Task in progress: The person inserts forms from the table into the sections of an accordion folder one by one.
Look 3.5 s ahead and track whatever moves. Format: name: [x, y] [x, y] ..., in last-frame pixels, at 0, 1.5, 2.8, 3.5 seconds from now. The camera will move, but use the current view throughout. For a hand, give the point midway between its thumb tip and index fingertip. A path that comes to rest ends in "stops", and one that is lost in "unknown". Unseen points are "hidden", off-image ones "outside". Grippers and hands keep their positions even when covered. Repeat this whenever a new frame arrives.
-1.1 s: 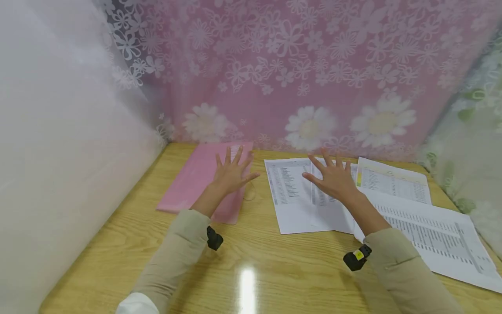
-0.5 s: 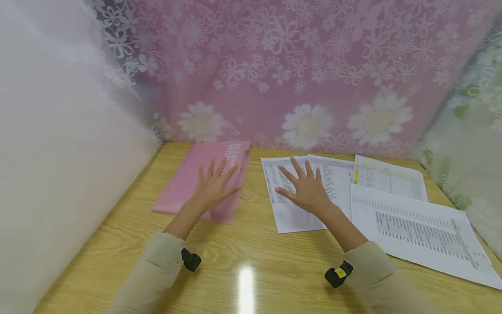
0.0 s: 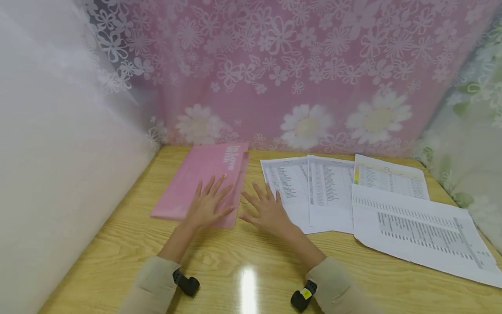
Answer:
left hand: [238, 195] [243, 185] [205, 169] [202, 164]
right hand: [247, 203] [237, 216] unknown

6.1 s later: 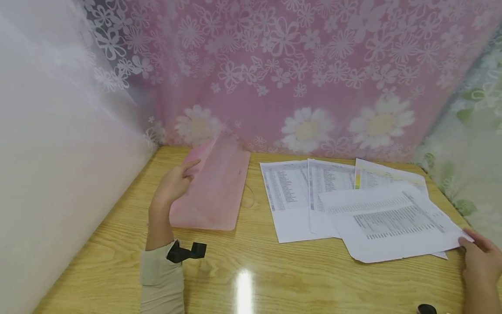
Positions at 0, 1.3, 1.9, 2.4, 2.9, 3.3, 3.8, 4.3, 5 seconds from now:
white form with gray table: [391, 222] [384, 218] [381, 217] [380, 219] [382, 214] [375, 206] [349, 192] [322, 181] [297, 175]
right hand: [467, 230] [421, 225] [425, 219] [419, 225] [418, 225] [410, 220] [385, 201] [360, 186] [336, 178]

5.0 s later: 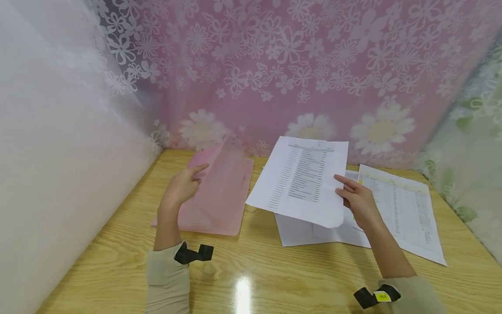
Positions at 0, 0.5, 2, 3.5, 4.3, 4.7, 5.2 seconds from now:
pink accordion folder: [213, 190] [212, 190] [208, 194] stops
white form with gray table: [301, 178] [282, 173] [245, 169] [224, 176] [220, 177] stops
right hand: [340, 182] [321, 174] [279, 161] [241, 169] [234, 178] stops

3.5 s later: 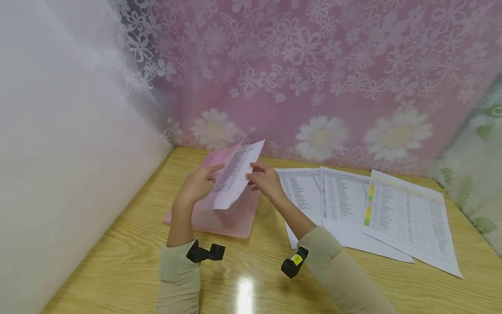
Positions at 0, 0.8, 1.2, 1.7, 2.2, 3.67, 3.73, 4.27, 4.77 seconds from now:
right hand: [253, 169] [246, 178] [244, 178] [243, 179] [251, 175] [377, 181] [382, 182] [436, 200] [447, 226]

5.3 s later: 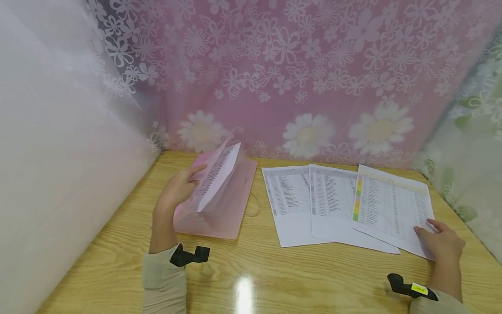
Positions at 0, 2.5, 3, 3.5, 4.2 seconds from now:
form with yellow and green stripe: [395, 209] [389, 208] [382, 200] [376, 192] [346, 186]

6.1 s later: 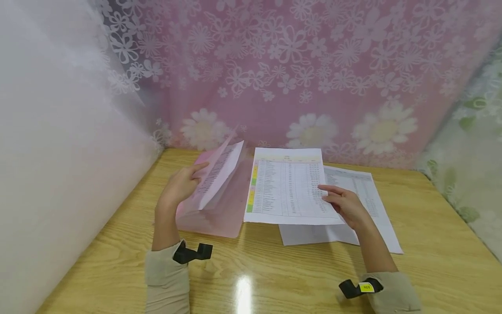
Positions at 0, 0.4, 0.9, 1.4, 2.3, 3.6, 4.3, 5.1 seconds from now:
form with yellow and green stripe: [290, 186] [280, 183] [266, 179] [251, 181] [239, 183] [231, 183] stops
right hand: [324, 190] [316, 186] [302, 180] [288, 179] [265, 179] [240, 183] [234, 183] [248, 178]

